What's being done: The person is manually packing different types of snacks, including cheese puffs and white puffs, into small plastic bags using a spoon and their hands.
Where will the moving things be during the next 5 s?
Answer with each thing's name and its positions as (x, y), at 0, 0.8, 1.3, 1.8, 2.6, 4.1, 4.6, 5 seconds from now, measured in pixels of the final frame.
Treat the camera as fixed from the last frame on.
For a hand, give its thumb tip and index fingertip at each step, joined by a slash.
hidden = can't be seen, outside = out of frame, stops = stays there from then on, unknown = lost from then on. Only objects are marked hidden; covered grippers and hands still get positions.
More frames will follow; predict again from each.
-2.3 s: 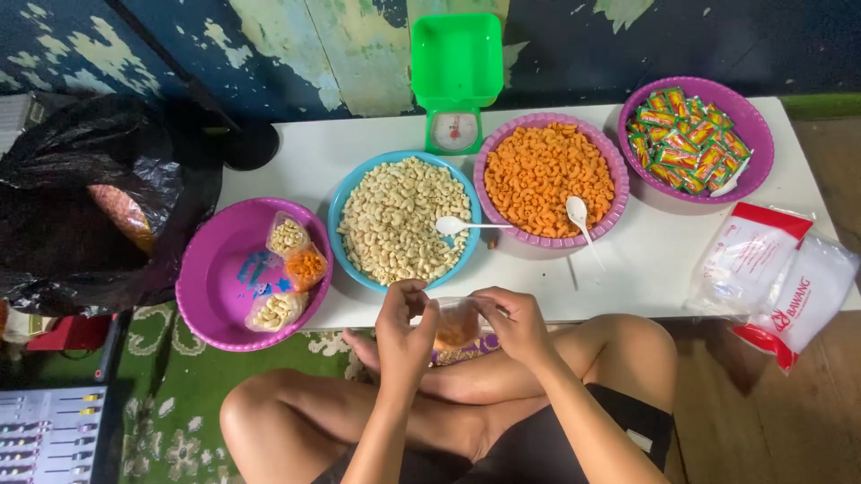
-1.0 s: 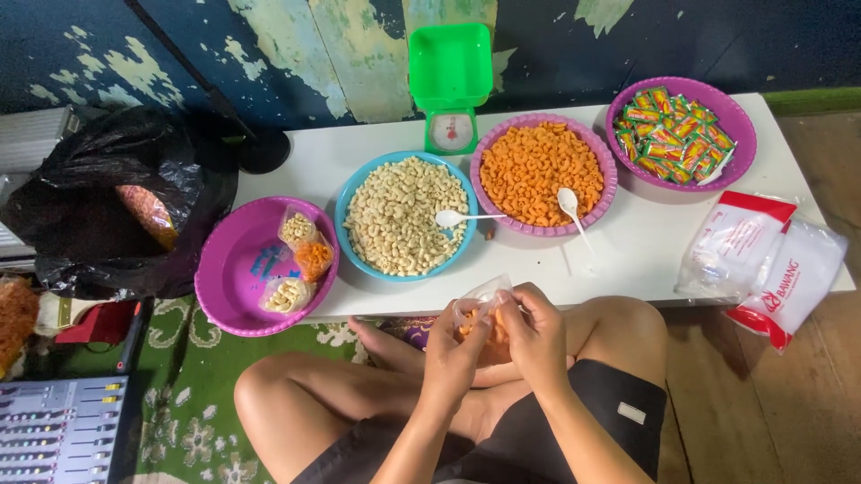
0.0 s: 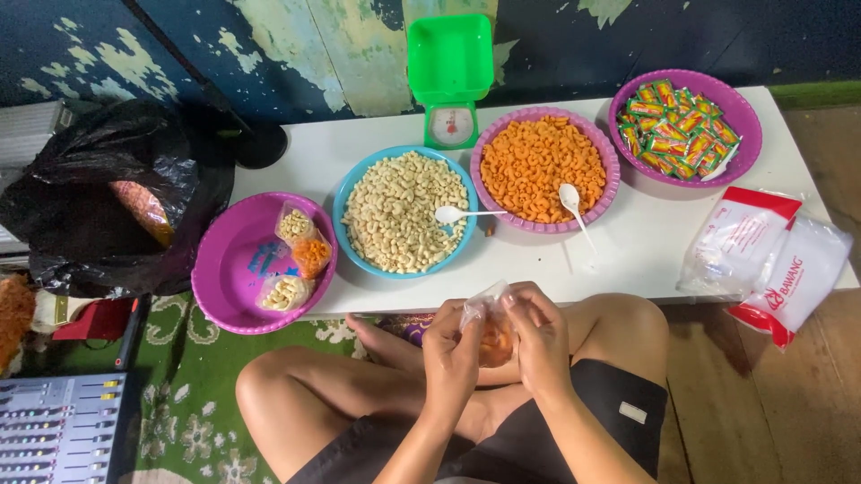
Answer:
small clear bag of orange puffs: (490, 329) (487, 326) (497, 331) (490, 321) (489, 320) (478, 328) (474, 301) (459, 279)
left hand: (478, 311)/(489, 341) (469, 308)/(490, 329) (479, 310)/(496, 331) (473, 307)/(492, 313) (469, 305)/(491, 316) (469, 305)/(485, 321) (467, 294)/(476, 301) (463, 287)/(444, 261)
right hand: (505, 299)/(501, 309) (485, 320)/(483, 294) (510, 296)/(502, 303) (487, 320)/(490, 291) (472, 328)/(481, 290) (506, 308)/(503, 299) (495, 292)/(494, 297) (476, 270)/(476, 273)

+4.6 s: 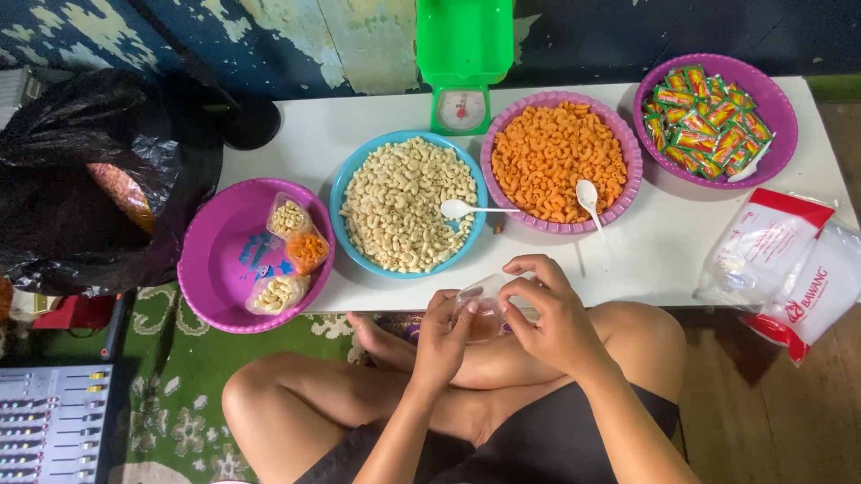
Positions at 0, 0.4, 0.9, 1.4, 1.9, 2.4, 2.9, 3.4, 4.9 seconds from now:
small clear bag of orange puffs: (483, 311) (465, 283) (469, 275) (479, 283) (474, 270) (478, 267) (473, 266) stops
left hand: (475, 303)/(484, 309) (470, 292)/(449, 261) (451, 271)/(431, 258) (470, 261)/(452, 253) (454, 263)/(449, 245) (471, 253)/(454, 243) (480, 270)/(455, 251) (471, 267)/(459, 253) (443, 265)/(447, 269)
right hand: (506, 303)/(506, 309) (484, 274)/(484, 276) (485, 272)/(484, 273) (491, 279)/(485, 280) (497, 267)/(493, 273) (494, 274)/(491, 279) (497, 282)/(494, 290) (495, 288)/(494, 295) (609, 240)/(617, 238)

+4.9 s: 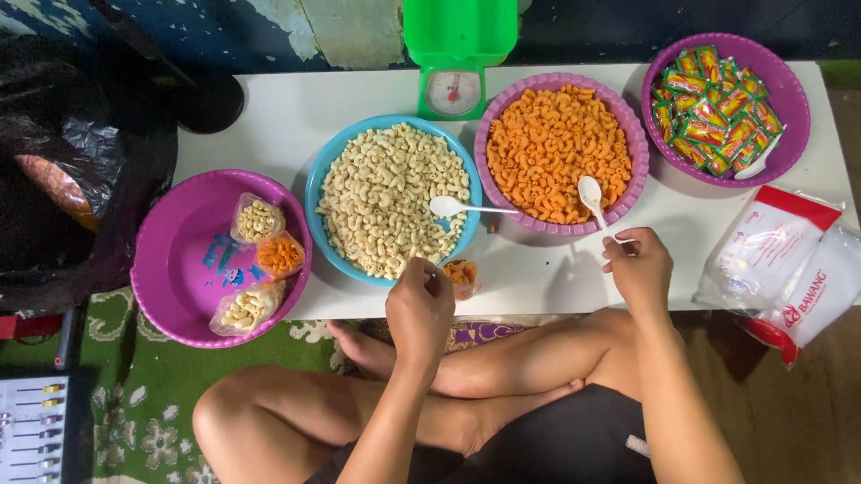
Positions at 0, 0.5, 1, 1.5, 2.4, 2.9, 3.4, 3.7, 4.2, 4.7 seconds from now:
white plastic spoon: (599, 214) (623, 195) (618, 192) (611, 216) (492, 290) (494, 295) (631, 246) (604, 219) (612, 224) (573, 253)
right hand: (607, 243)/(615, 240) (649, 205)/(641, 198) (637, 208)/(635, 197) (639, 226)/(633, 216) (521, 300)/(504, 299) (506, 296)/(493, 300) (660, 252)/(647, 247) (620, 227)/(613, 222) (637, 237)/(629, 229) (608, 260)/(599, 251)

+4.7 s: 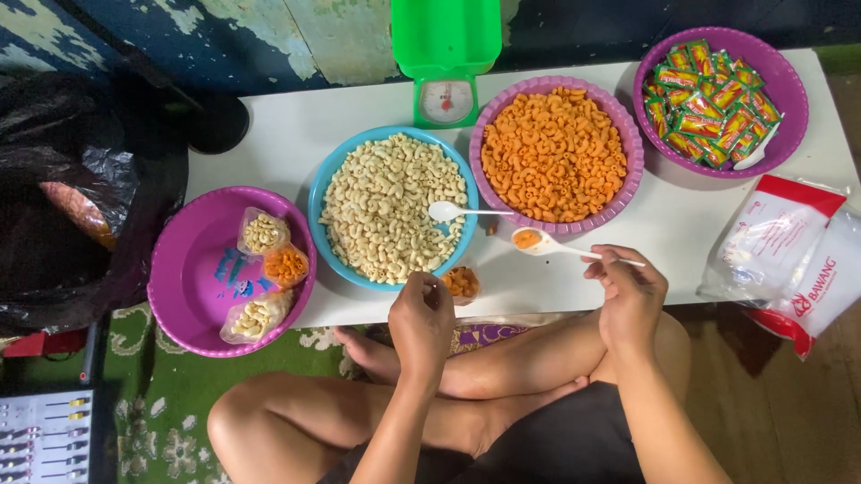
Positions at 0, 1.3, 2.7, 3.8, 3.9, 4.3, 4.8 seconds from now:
white plastic spoon: (568, 250) (493, 290) (515, 288) (608, 210) (606, 212) stops
right hand: (606, 256)/(596, 247) (510, 298)/(495, 298) (542, 288)/(530, 288) (634, 216)/(625, 214) (629, 216)/(622, 214) stops

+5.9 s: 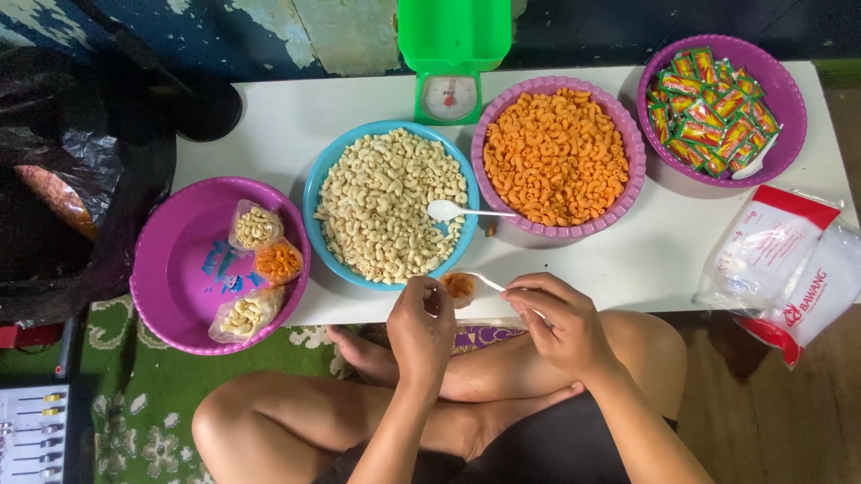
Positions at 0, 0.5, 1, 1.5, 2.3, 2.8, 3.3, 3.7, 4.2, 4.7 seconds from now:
small clear bag of orange puffs: (459, 288) (459, 289) (457, 287) (460, 288) (477, 359) (504, 422) (496, 443) (501, 461) (519, 455) (517, 440)
white plastic spoon: (500, 288) (488, 291) (541, 273) (586, 215) stops
left hand: (436, 291)/(438, 291) (438, 294)/(438, 293) (433, 290)/(435, 290) (437, 294)/(438, 293) (460, 339)/(459, 348) (493, 401)/(509, 412) (476, 415)/(492, 449) (485, 430)/(473, 476) (496, 409)/(497, 459) (504, 411)/(520, 414)
right hand: (519, 300)/(500, 300) (507, 298)/(491, 302) (578, 279)/(562, 275) (605, 236)/(615, 228) (485, 335)/(473, 334) (522, 377)/(508, 366) (507, 398)/(522, 422) (502, 420)/(512, 426) (526, 421)/(550, 442) (537, 403)/(540, 429)

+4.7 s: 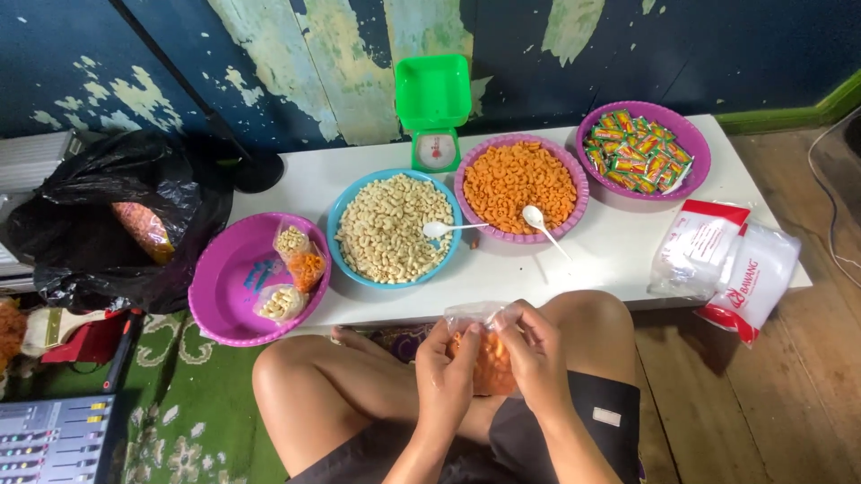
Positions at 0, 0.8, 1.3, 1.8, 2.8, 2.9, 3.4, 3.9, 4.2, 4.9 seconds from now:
small clear bag of orange puffs: (486, 351) (485, 338) (480, 333) (484, 333) (483, 338) (484, 337) (483, 337) (472, 332) (479, 334) (480, 336)
left hand: (474, 329)/(487, 333) (462, 324)/(466, 344) (454, 308)/(477, 320) (458, 314)/(485, 314) (460, 312)/(482, 317) (460, 313)/(477, 324) (455, 310)/(473, 324) (446, 305)/(468, 311) (456, 308)/(475, 315) (451, 308)/(470, 325)
right hand: (497, 318)/(502, 341) (505, 316)/(499, 325) (496, 315)/(494, 325) (472, 326)/(475, 315) (495, 330)/(496, 324) (494, 329)/(496, 323) (514, 320)/(507, 322) (485, 324)/(492, 321) (484, 320)/(490, 333) (484, 323)/(480, 332)

